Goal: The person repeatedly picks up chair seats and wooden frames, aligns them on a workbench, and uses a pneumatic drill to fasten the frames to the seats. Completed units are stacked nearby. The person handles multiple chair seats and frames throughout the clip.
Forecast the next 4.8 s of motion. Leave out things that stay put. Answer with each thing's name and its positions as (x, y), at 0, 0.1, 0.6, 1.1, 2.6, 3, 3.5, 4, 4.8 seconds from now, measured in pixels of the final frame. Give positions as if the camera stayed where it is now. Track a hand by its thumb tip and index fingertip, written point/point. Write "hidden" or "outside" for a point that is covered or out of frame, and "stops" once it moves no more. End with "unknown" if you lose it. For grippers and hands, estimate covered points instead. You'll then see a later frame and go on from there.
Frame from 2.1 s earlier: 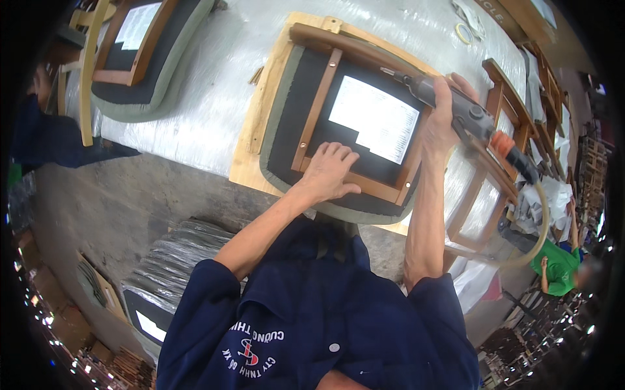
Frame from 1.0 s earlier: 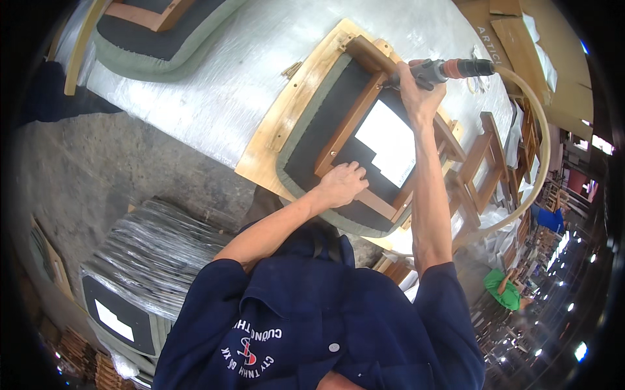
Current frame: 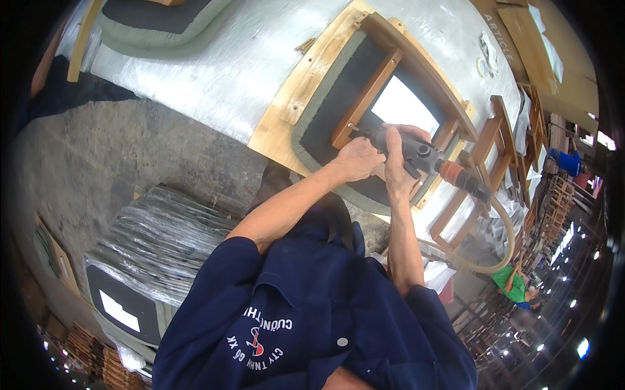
pneumatic drill: (418, 153) (414, 154) (417, 148) (466, 225) (500, 191) (496, 165) (514, 194) (434, 200) (432, 202)
green seat with attached wooden frame: (379, 115) (378, 116) (380, 114) (391, 128) (391, 129) (389, 128) (390, 128) (411, 134) (441, 145)
left hand: (373, 163)/(375, 160) (374, 162)/(375, 160) (374, 171)/(375, 161) (362, 167)/(374, 158) (363, 178)/(383, 167) (364, 178)/(383, 168) (367, 177)/(384, 167) (364, 173)/(381, 165) (356, 173)/(374, 161)
right hand: (388, 129)/(400, 126) (386, 129)/(398, 125) (382, 123)/(398, 116) (459, 201)/(463, 203) (491, 169)/(496, 171) (482, 141)/(485, 145) (511, 174)/(512, 175) (440, 194)/(427, 187) (443, 152)/(443, 147)

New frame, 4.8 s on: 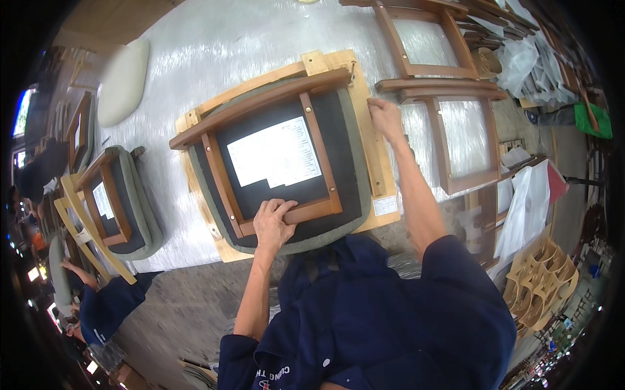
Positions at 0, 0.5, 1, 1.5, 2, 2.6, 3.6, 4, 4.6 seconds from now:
green seat with attached wooden frame: (278, 164) (270, 177) (259, 213) (108, 231) (99, 246) (114, 209) stops
green cushioned chair seat: hidden hidden hidden hidden hidden (348, 359) (348, 382) outside (257, 259)
left hand: (292, 224)/(294, 204) (283, 230)/(278, 211) (208, 256)/(198, 238) (116, 274)/(128, 263) (115, 233)/(124, 228) (158, 232)/(154, 224) (317, 282)/(319, 275) (364, 343)/(367, 332) (190, 241)/(218, 229)
right hand: (371, 105)/(371, 98) (374, 173)/(373, 169) (349, 153)/(308, 152) (150, 177)/(156, 156) (103, 267)/(95, 230) (388, 357)/(386, 358) outside outside (275, 321)/(267, 319)

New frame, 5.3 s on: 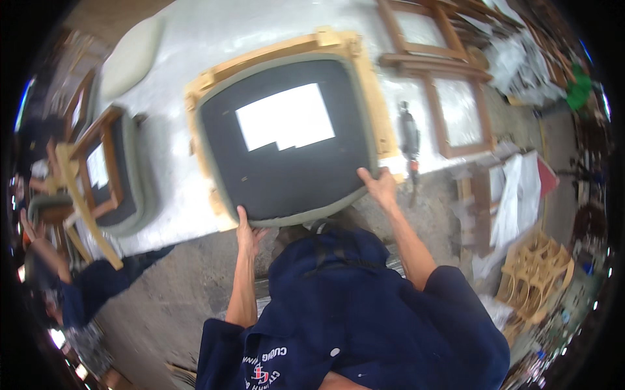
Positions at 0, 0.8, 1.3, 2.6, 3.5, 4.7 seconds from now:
pneumatic drill: (410, 138) (410, 138) (410, 138) (410, 138) (410, 138) (441, 91)
brown wooden frame: (457, 107) (461, 109) (385, 112) (288, 123) (281, 116) (281, 116)
left hand: (238, 207)/(252, 212) (255, 222)/(234, 231) (378, 147)/(348, 142) (244, 145)/(231, 137) (239, 183)/(241, 188) (266, 205)/(278, 222)
right hand: (361, 171)/(376, 170) (468, 146)/(469, 151) (403, 173)/(404, 172) (340, 76)/(350, 80) (383, 139)/(398, 137) (435, 76)/(461, 77)

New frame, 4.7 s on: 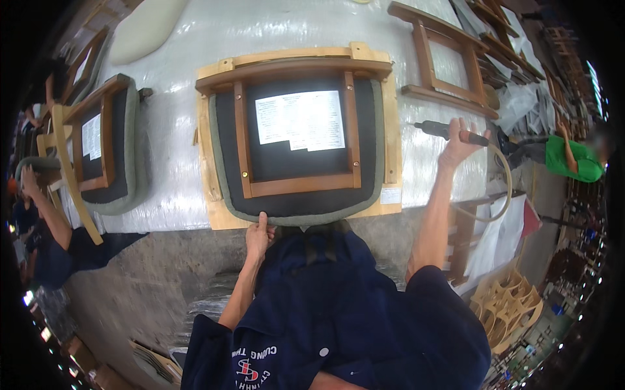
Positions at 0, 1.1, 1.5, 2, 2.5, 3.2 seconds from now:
pneumatic drill: (455, 133) (415, 79) (395, 53) (294, 55) (255, 51) (285, 146)
brown wooden frame: (297, 125) (298, 123) (299, 122) (294, 123) (293, 119) (292, 113)
left hand: (263, 211)/(271, 228) (300, 191)/(299, 174) (301, 190)/(303, 174) (305, 185)/(304, 177) (305, 181)/(306, 178) (306, 179)/(307, 176)
right hand: (456, 122)/(478, 127) (384, 63)/(390, 64) (364, 53)/(371, 52) (248, 63)/(261, 51) (223, 72)/(228, 69) (242, 158)/(246, 142)

